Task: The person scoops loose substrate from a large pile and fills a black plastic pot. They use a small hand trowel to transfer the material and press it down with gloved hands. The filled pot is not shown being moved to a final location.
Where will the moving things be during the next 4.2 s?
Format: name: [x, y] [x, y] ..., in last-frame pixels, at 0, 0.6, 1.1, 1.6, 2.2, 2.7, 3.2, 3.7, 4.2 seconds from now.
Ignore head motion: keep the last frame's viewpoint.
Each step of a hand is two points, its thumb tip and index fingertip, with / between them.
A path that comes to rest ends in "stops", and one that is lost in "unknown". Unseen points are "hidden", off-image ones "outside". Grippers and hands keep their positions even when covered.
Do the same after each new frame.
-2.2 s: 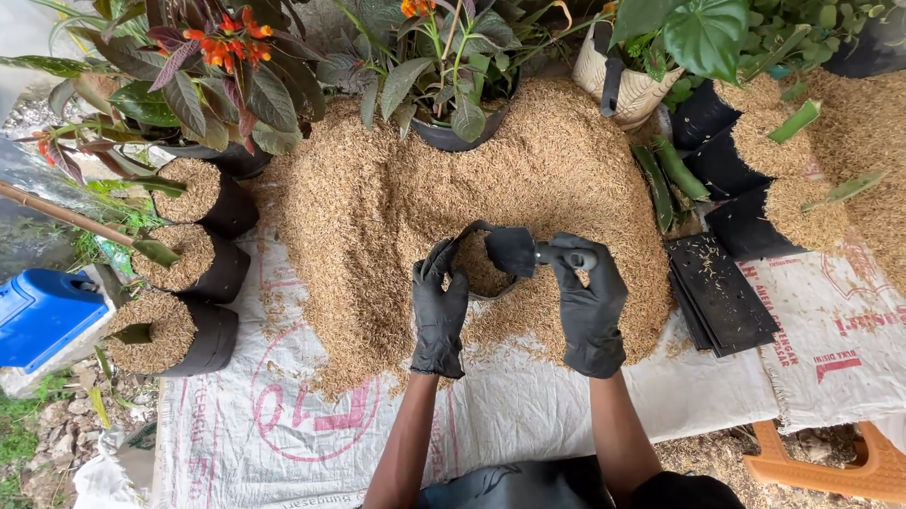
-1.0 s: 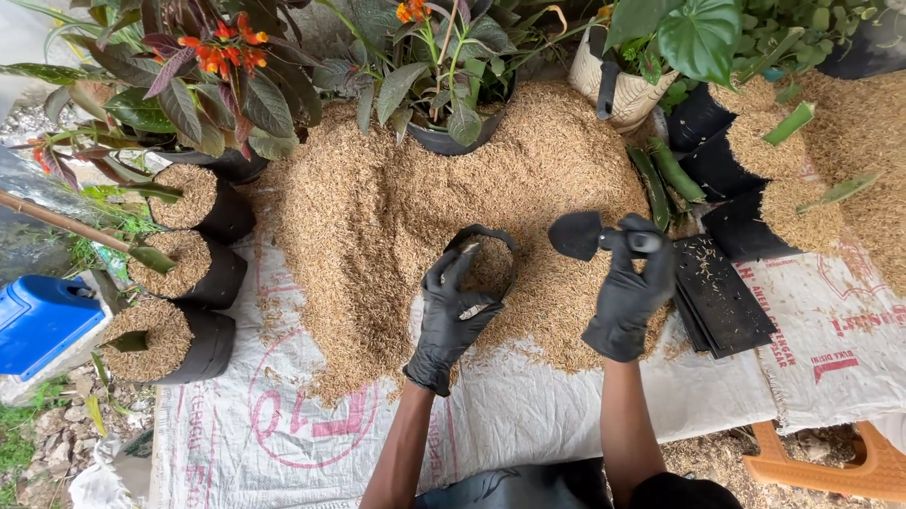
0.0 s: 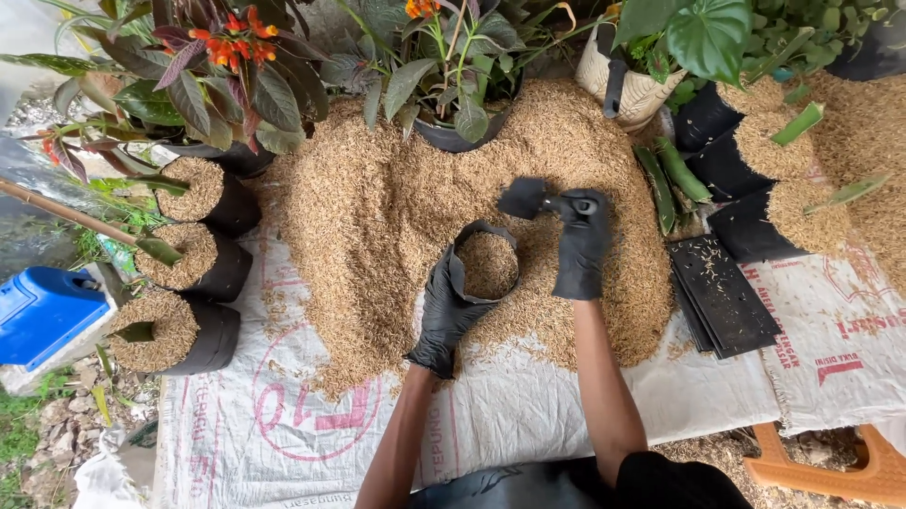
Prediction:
small black hand trowel: [542, 202] [480, 214] [486, 213] [530, 235] [538, 263] [527, 258] [525, 265] [540, 254] [538, 252]
left hand: [499, 279]/[454, 238] [503, 288]/[464, 246] [515, 278]/[474, 234] [497, 290]/[452, 247] [535, 285]/[483, 224] [535, 273]/[480, 215] [509, 294]/[458, 242] stops
right hand: [553, 195]/[571, 192] [481, 203]/[489, 198] [540, 207]/[538, 200] [587, 232]/[583, 220] [584, 256]/[584, 243] [558, 248]/[573, 233] [568, 259]/[576, 248] [565, 245]/[580, 243] [557, 245]/[569, 249]

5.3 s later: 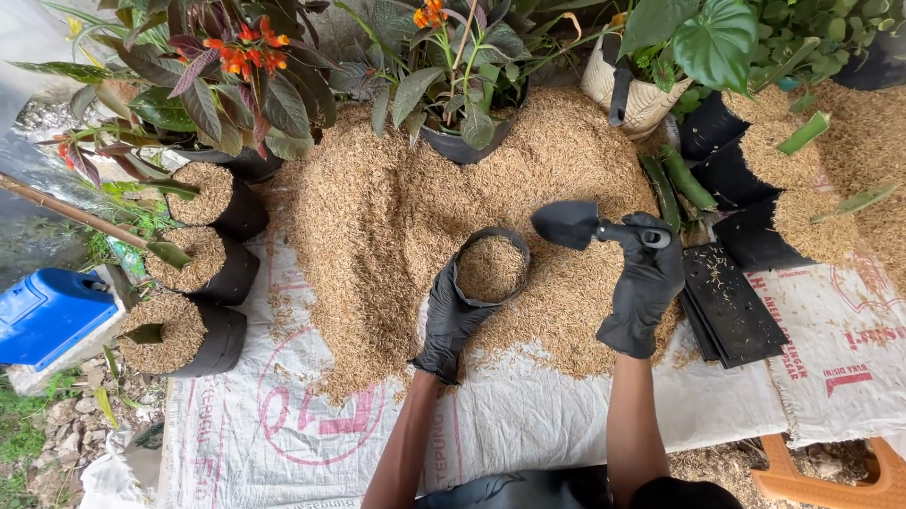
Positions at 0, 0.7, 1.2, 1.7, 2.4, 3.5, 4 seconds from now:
small black hand trowel: [592, 229] [490, 216] [483, 216] [529, 234] [544, 253] [569, 240] [522, 224]
right hand: [626, 225]/[642, 223] [520, 219]/[523, 214] [529, 221]/[526, 215] [595, 236]/[576, 224] [596, 254]/[599, 240] [623, 246]/[619, 247] [529, 252]/[540, 229]

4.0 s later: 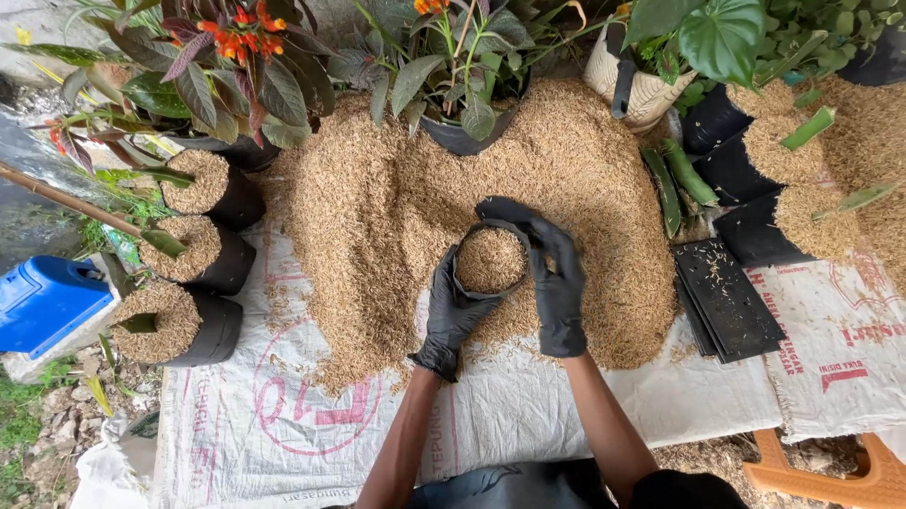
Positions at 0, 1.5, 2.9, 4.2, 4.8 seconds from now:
right hand: [528, 246]/[539, 223] [503, 262]/[522, 232] [483, 287]/[484, 269] [479, 282]/[487, 266] [482, 281]/[495, 262]

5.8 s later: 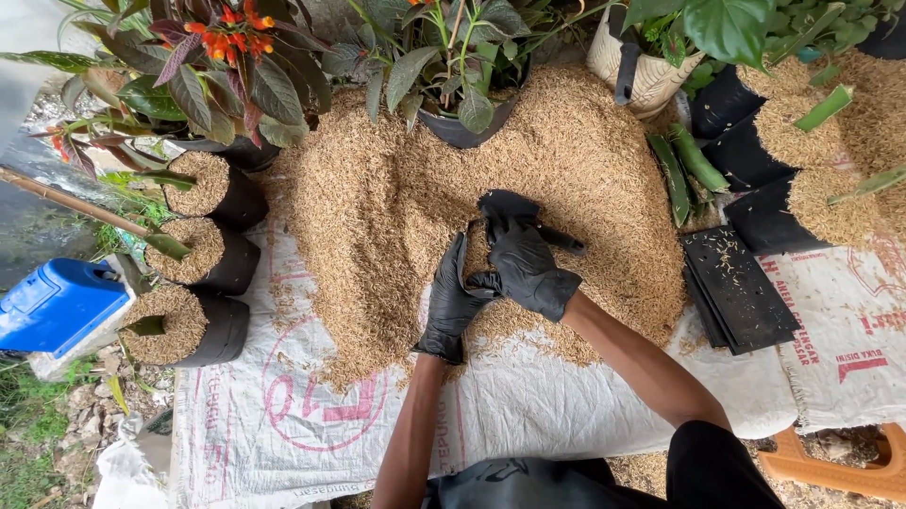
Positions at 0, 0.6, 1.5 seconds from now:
right hand: [485, 263]/[495, 232] [456, 280]/[473, 234] [490, 243]/[509, 236]

